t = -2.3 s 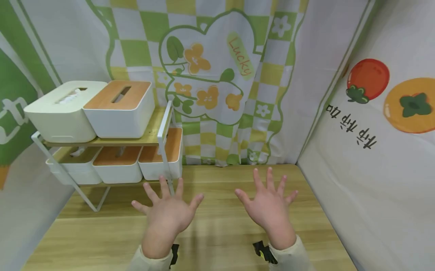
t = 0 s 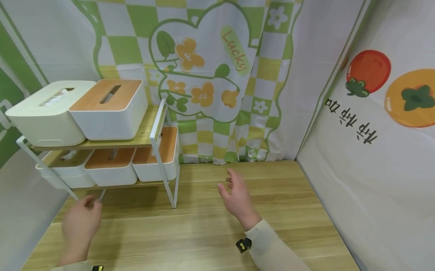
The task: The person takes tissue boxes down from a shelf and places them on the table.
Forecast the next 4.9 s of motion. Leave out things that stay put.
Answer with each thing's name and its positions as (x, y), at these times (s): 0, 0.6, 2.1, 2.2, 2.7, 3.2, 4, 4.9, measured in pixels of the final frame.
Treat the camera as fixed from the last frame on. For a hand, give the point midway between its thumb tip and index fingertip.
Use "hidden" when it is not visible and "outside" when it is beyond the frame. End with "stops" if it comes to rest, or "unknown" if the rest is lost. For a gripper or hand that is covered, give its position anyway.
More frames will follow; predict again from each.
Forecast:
two-tier wooden shelf with white frame: (105, 151) (105, 151) (105, 152) (105, 152) (106, 151) (106, 152) (113, 153) (117, 154)
white tissue box with wooden lid: (110, 108) (110, 108) (110, 108) (110, 108) (110, 108) (110, 108) (118, 110) (124, 110)
left hand: (92, 198) (64, 189) (68, 190) (68, 190) (69, 189) (69, 190) (73, 191) (80, 192)
right hand: (217, 176) (188, 180) (163, 190) (163, 190) (164, 189) (164, 190) (168, 192) (172, 193)

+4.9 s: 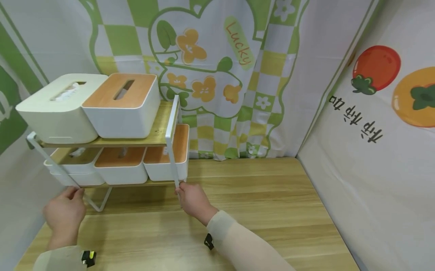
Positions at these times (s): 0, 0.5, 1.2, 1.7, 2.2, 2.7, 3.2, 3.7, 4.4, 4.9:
two-tier wooden shelf with white frame: (116, 150) (122, 151) (131, 152) (139, 152) (147, 152) (156, 152) (166, 151) (172, 151) (183, 148) (189, 146)
white tissue box with wooden lid: (122, 105) (128, 105) (139, 107) (148, 107) (157, 107) (167, 108) (178, 108) (185, 108) (199, 106) (205, 104)
left hand: (78, 188) (82, 189) (91, 189) (99, 190) (107, 189) (116, 189) (125, 188) (131, 187) (141, 185) (147, 181)
right hand: (172, 189) (177, 191) (185, 192) (190, 193) (197, 192) (204, 192) (211, 191) (216, 190) (224, 187) (228, 184)

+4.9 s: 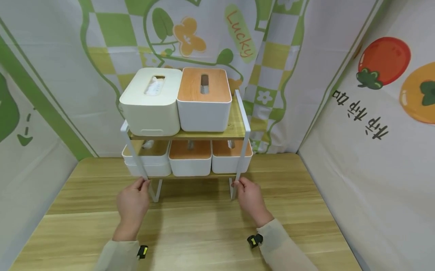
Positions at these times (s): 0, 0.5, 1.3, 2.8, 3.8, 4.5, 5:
left hand: (144, 179) (148, 178) (147, 177) (116, 137) (122, 108) (129, 110) (130, 112)
right hand: (228, 182) (230, 180) (231, 179) (240, 172) (241, 116) (239, 117) (238, 107)

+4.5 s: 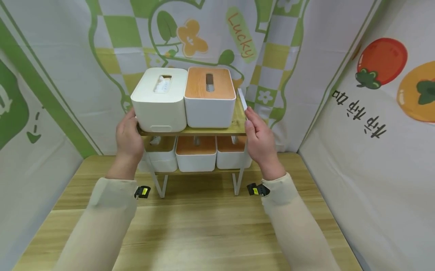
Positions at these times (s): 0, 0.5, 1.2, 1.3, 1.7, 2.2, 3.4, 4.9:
white tissue box with wooden lid: (210, 97) (210, 97) (212, 98) (213, 98) (213, 100) (215, 102) (217, 108) (219, 115)
right hand: (240, 115) (239, 106) (209, 104) (210, 104) (209, 103) (211, 106) (216, 111) (219, 117)

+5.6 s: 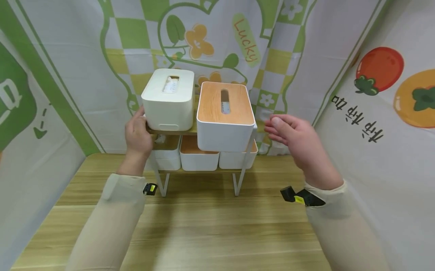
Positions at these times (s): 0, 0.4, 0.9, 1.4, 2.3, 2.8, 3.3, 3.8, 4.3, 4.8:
white tissue box with wooden lid: (226, 116) (226, 116) (226, 115) (226, 118) (229, 116) (239, 110) (261, 107) (279, 117) (292, 128) (296, 145)
right hand: (261, 119) (250, 131) (241, 124) (237, 124) (241, 117) (253, 110) (274, 108) (290, 118) (303, 130) (308, 148)

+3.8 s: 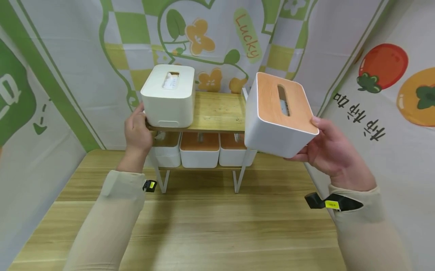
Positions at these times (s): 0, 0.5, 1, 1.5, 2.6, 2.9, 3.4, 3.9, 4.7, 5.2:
white tissue box with wooden lid: (280, 115) (293, 126) (297, 143) (291, 163) (283, 189) (280, 193) (278, 197) (280, 197) (285, 198) (284, 197)
right hand: (292, 116) (305, 128) (309, 147) (301, 167) (288, 194) (285, 196) (285, 198) (285, 200) (291, 197) (277, 193)

